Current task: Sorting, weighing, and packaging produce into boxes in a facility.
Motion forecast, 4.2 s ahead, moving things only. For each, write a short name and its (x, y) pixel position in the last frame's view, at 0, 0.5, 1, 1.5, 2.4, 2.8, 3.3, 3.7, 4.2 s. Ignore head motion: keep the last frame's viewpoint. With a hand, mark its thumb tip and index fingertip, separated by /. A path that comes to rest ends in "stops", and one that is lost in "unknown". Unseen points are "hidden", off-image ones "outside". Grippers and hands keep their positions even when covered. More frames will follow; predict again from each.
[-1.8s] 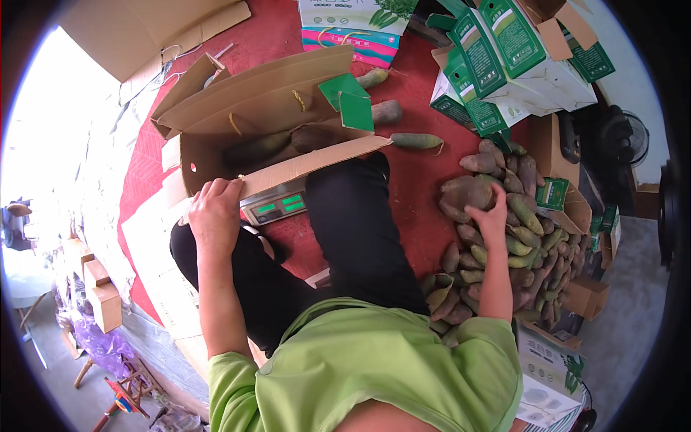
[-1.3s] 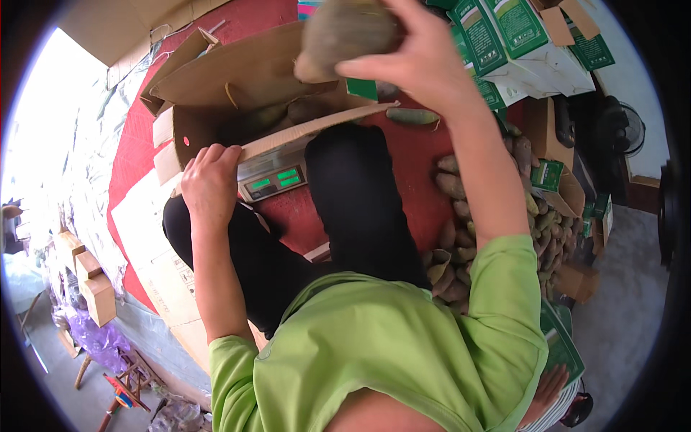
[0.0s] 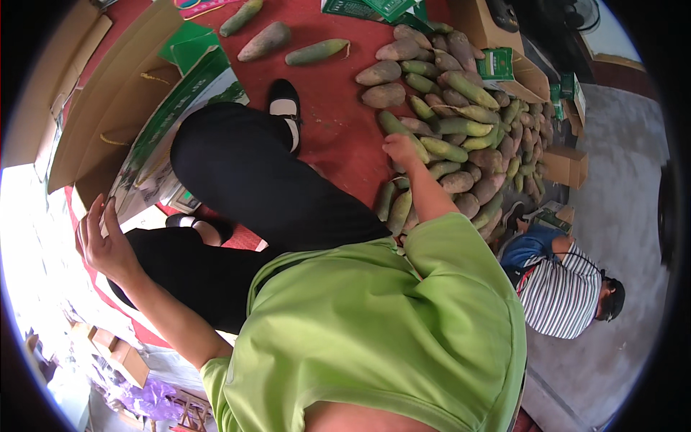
green-printed cardboard gift box with green flaps: (140, 113) (140, 112) (133, 133) (124, 143) (136, 144) (146, 123) (140, 139) (136, 134) (118, 138)
short yellow-green radish: (399, 212) (399, 212) (395, 202) (312, 93) hidden hidden hidden hidden hidden
smooth green radish: (384, 201) (384, 201) (384, 201) (384, 201) (384, 201) (384, 201) (374, 184) (376, 176) (378, 166)
left hand: (109, 203)/(103, 198) (104, 201)/(99, 196) (116, 190)/(106, 189) (119, 189)/(109, 191) (114, 193)/(106, 189) (104, 192)/(101, 188) (103, 197)/(96, 189) (107, 191)/(98, 185) (129, 196)/(120, 204)
right hand: (383, 145)/(384, 140) (408, 187)/(414, 186) (404, 172)/(398, 181) (411, 50)/(405, 66) (185, 18)/(180, 18) (379, 138)/(380, 137) (373, 194)/(378, 169) (371, 193)/(375, 176) (381, 164)/(384, 150)

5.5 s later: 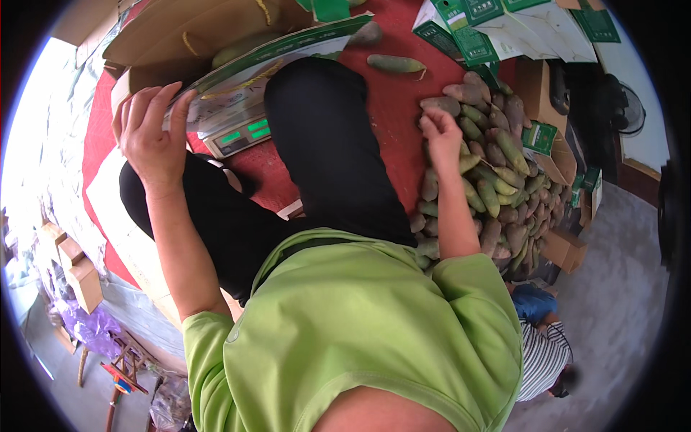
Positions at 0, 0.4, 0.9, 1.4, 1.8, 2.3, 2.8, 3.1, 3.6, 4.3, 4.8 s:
green-printed cardboard gift box with green flaps: (232, 59) (248, 47) (252, 40) (244, 43) (230, 41) (213, 45) (204, 60) (215, 55) (226, 51) (214, 31) (194, 24)
long yellow-green radish: hidden (424, 142) (412, 158) (401, 171) (400, 151) outside (213, 57) stops
left hand: (186, 94)/(175, 87) (175, 96)/(169, 90) (176, 94)/(172, 87) (196, 91)/(182, 82) (199, 84)/(186, 82) (201, 85)/(187, 83) (193, 84)/(180, 82) (193, 83)/(180, 77) (193, 81)/(181, 74) (192, 92)/(175, 70) (185, 90)/(183, 91)
right hand: (423, 118)/(424, 112) (387, 177)/(389, 173) (418, 171)/(430, 147) (401, 171)/(401, 159) (395, 164)/(402, 151) outside outside (428, 94)/(431, 87) (409, 171)/(411, 167) (407, 103)/(410, 94) outside

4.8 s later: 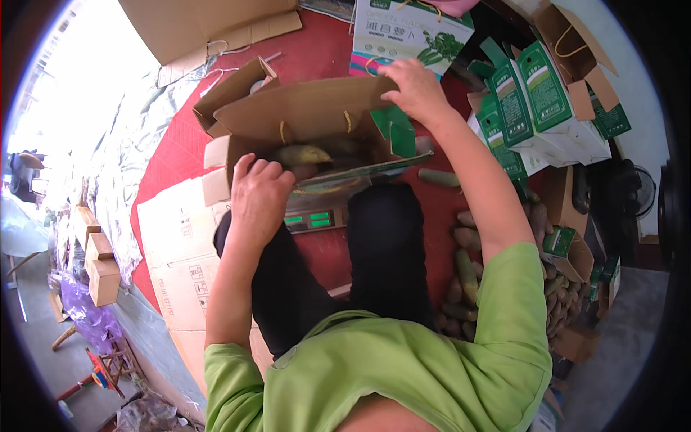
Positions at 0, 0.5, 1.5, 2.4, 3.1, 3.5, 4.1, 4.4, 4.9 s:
green-printed cardboard gift box with green flaps: (313, 140) (253, 146) (194, 317) hidden hidden (187, 325) stops
cardboard gift box with yellow rope handles: (574, 59) (574, 59) (574, 59) (585, 61) (583, 57) (597, 62) (487, 47) (336, 96) (327, 140)
left hand: (287, 182)/(285, 183) (198, 210)/(195, 208) (161, 333)/(161, 328) (346, 195)/(351, 185) (331, 195)/(334, 185) unknown
right hand: (386, 90)/(383, 70) (280, 62)/(276, 58) (179, 244)/(185, 233) (580, 77)/(585, 74) (587, 75)/(599, 71) unknown

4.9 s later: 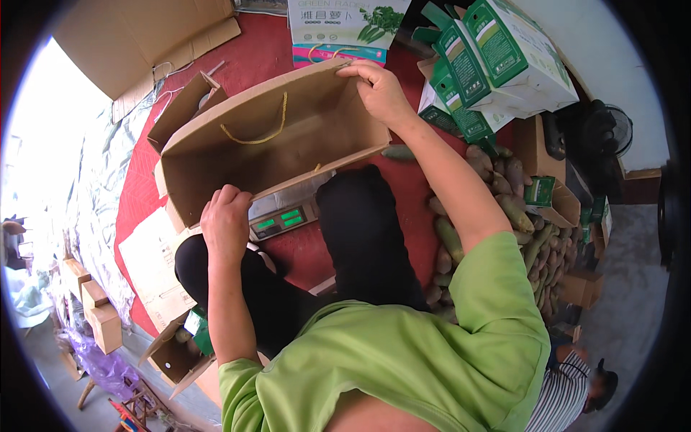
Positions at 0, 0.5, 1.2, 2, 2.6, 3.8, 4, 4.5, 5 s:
cardboard gift box with yellow rope handles: (275, 140) (278, 155) (287, 153) (284, 152) (280, 158) (283, 161) (285, 157) stops
green radish with yellowish tip: hidden hidden (436, 240) (419, 228) (428, 231) (282, 167) stops
left hand: (245, 202)/(248, 197) (243, 205)/(252, 191) (247, 200)/(250, 190) (253, 196)/(255, 187) (258, 199)/(263, 193) (255, 202)/(262, 192) (254, 198)/(260, 189) (248, 204)/(254, 191) (258, 202)/(260, 193)
right hand: (359, 81)/(340, 71) (400, 144)/(400, 133) (398, 241)/(396, 235) (437, 222)/(435, 214) (433, 242)/(441, 225) (342, 127)/(342, 106) (410, 168)/(411, 156) (407, 279)/(419, 269) (401, 285)/(417, 275)

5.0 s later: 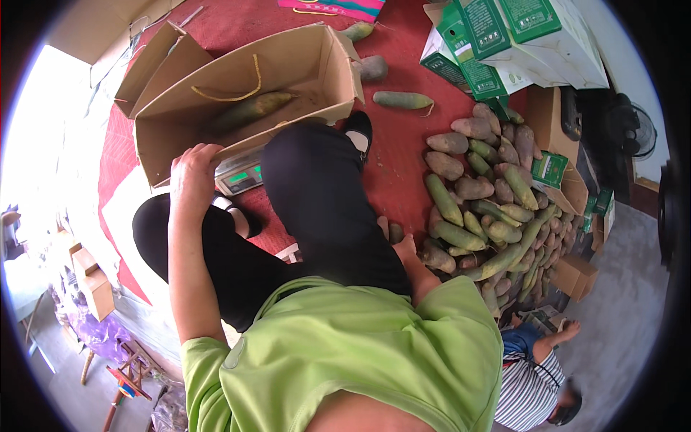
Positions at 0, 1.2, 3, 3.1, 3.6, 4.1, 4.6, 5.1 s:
cardboard gift box with yellow rope handles: (248, 103) (240, 108) (242, 108) (245, 104) (242, 106) (241, 109) stops
dark green radish: (395, 233) (208, 113) hidden hidden hidden hidden (231, 122) hidden
oblong purple-brown radish: (382, 227) hidden hidden hidden (427, 142) (302, 69) (279, 93) (279, 93)
left hand: (216, 161)/(220, 149) (210, 160)/(222, 148) (221, 165)/(217, 148) (225, 163)/(221, 143) (225, 167)/(221, 145) (226, 166)/(221, 142) (225, 157)/(221, 134) (227, 149)/(218, 128)
right hand: (388, 246)/(407, 237) (211, 105)/(214, 69) (374, 228)/(385, 217) (376, 228)/(385, 220) (423, 157)/(446, 126) (288, 82)/(280, 40) (401, 109)/(407, 89) (407, 177)/(419, 167)

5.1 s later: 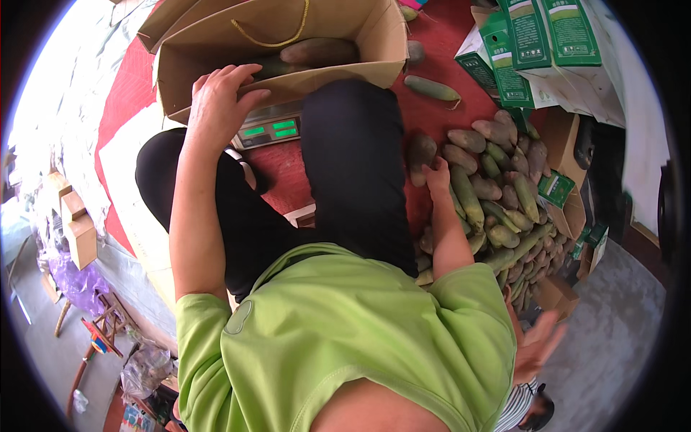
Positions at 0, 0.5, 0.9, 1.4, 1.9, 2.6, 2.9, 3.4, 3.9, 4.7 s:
tapered purple-brown radish: (420, 157) (422, 152) (418, 152) (429, 146) (465, 58) (270, 68) stops
slender yellow-green radish: (452, 219) (452, 219) (452, 219) (452, 219) (452, 219) (452, 219) (452, 219) (451, 219) (453, 224) (506, 56)
left hand: (261, 91)/(255, 68) (263, 92)/(258, 67) (260, 95)/(253, 70) (255, 92)/(248, 71) (248, 99)/(243, 89) (246, 99)/(242, 86) (247, 98)/(243, 83) (250, 94)/(244, 79) (248, 95)/(240, 78) (255, 92)/(246, 79)
right hand: (421, 164)/(434, 156) (409, 164)/(433, 160) (395, 169)/(417, 164) (420, 153)/(415, 156) (469, 86)/(467, 64) (393, 28)/(391, 10) (457, 131)/(461, 123) (439, 213)/(443, 198) (440, 220)/(442, 207) (536, 66)/(561, 48)

